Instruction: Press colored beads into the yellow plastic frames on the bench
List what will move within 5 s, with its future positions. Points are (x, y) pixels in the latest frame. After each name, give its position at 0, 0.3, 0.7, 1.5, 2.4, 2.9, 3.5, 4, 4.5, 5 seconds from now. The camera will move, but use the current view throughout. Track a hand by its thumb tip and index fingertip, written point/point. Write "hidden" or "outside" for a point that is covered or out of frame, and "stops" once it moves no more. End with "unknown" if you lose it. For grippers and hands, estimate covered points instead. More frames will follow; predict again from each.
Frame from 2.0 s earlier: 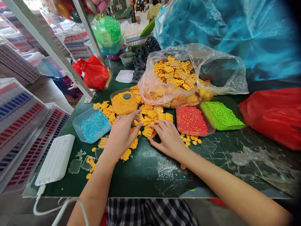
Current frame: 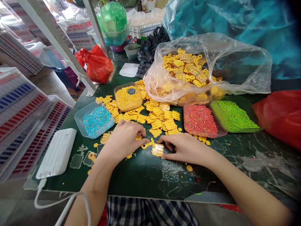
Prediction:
left hand: (151, 140)/(144, 138) (151, 147)/(150, 150) (157, 143)/(154, 145) (88, 113)/(88, 115) (112, 113)/(110, 114) (159, 143)/(158, 144) (159, 141)/(161, 139) (107, 116)/(104, 117) (126, 102)/(125, 102) (150, 112)/(148, 113)
right hand: (162, 156)/(158, 146) (163, 156)/(158, 147) (163, 156)/(157, 147) (158, 155)/(158, 154) (159, 155)/(158, 143) (160, 152)/(164, 147) (160, 152)/(162, 147) (158, 152)/(161, 148) (159, 153)/(162, 151) (158, 152)/(160, 148)

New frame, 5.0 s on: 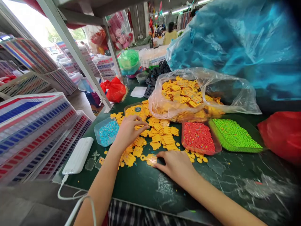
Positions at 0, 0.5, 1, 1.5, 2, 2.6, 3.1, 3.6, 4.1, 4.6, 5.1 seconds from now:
left hand: (149, 127)/(148, 129) (157, 160)/(157, 161) (156, 161)/(159, 158) (154, 154)/(157, 151) (151, 155)/(151, 155) (153, 157)/(151, 159) (153, 155)/(148, 157) (155, 156)/(152, 159) (150, 142)/(148, 144) (188, 123)/(185, 124) (211, 142)/(204, 138)
right hand: (156, 164)/(159, 160) (156, 165)/(158, 162) (158, 164)/(159, 163) (167, 159)/(165, 157) (166, 158)/(165, 159) (158, 160)/(158, 162) (159, 162)/(158, 157) (156, 168)/(159, 158) (156, 169)/(159, 160) (144, 183)/(159, 174) (143, 205)/(162, 188)

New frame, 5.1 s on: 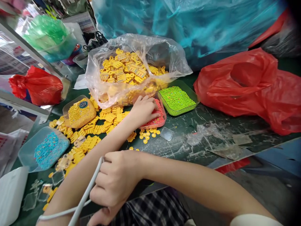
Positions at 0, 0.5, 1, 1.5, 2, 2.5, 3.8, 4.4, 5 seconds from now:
yellow plastic frame with ring: (106, 158) (108, 159) (110, 160) (105, 165) (104, 169) (96, 171) (104, 164) (105, 166) (105, 168)
left hand: (159, 115)/(154, 113) (130, 113)/(130, 114) (107, 162)/(112, 161) (100, 162)/(107, 158) (101, 166)/(110, 161) (97, 167)/(106, 162) (103, 169)/(108, 154) (111, 173)/(109, 153) (106, 175)/(109, 156)
right hand: outside/(107, 191) (92, 174)/(100, 163) (121, 120)/(118, 109) (175, 97)/(173, 95) (178, 105)/(178, 104) (178, 104)/(178, 101) (157, 111)/(162, 111) (109, 170)/(112, 170) (106, 175)/(109, 175)

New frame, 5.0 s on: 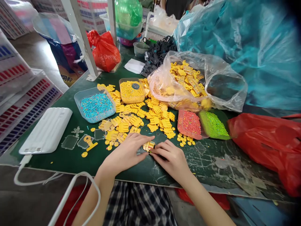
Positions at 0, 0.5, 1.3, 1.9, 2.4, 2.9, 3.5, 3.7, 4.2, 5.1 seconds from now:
clear plastic cover: (201, 148) (201, 148) (201, 148) (201, 148) (207, 156) (168, 144) (156, 137) (156, 137) (153, 144) (150, 144)
left hand: (147, 152)/(155, 139) (146, 149)/(154, 138) (148, 143)/(152, 137) (150, 142)/(152, 137) (150, 138)/(150, 130) (160, 149)/(165, 138) (154, 137)/(157, 130) (159, 141)/(156, 133) (158, 155)/(159, 136) (150, 149)/(151, 138)
right hand: (151, 152)/(149, 153) (153, 151)/(150, 149) (220, 120)/(219, 120) (199, 150)/(196, 146) (203, 156)/(207, 152) (167, 150)/(169, 143) (161, 142)/(158, 145) (161, 139)/(158, 144) (159, 135)/(159, 147) (153, 149)/(152, 140)

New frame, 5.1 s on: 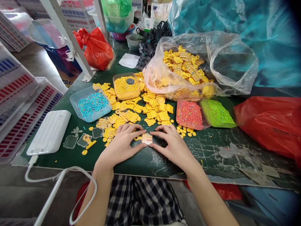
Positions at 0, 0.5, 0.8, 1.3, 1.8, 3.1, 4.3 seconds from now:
yellow plastic frame with ring: (146, 139) (145, 138) (150, 141) (199, 100) (184, 131) (198, 119) hidden
clear plastic cover: (147, 139) (146, 139) (151, 141) (169, 135) (182, 131) (196, 118) hidden
left hand: (146, 144)/(148, 132) (146, 144)/(147, 134) (147, 145)/(151, 131) (142, 135)/(146, 130) (143, 134)/(146, 130) (141, 133)/(144, 129) (187, 159)/(179, 143)
right hand: (150, 143)/(149, 135) (149, 142)/(148, 136) (158, 136)/(157, 134) (191, 96)/(187, 98) (193, 135)/(195, 136) (204, 127)/(199, 132) (180, 113)/(171, 111)

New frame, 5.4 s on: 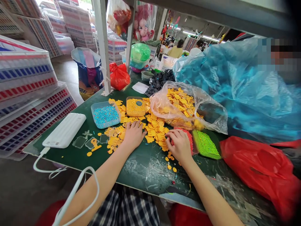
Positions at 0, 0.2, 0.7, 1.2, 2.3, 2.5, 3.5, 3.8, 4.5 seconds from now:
left hand: (146, 131)/(143, 125) (142, 128)/(144, 123) (141, 124)/(144, 125) (149, 146)/(154, 146) (145, 157)/(151, 158) (144, 154)/(149, 155) (116, 123)/(116, 122) (117, 121)/(114, 122) (153, 150)/(148, 151)
right hand: (168, 136)/(165, 137) (164, 138)/(162, 137) (162, 138)/(162, 135) (148, 160)/(150, 156) (148, 162)/(149, 155) (147, 162)/(149, 154) (151, 160)/(151, 153) (150, 159)/(152, 153) (147, 159)/(151, 152)

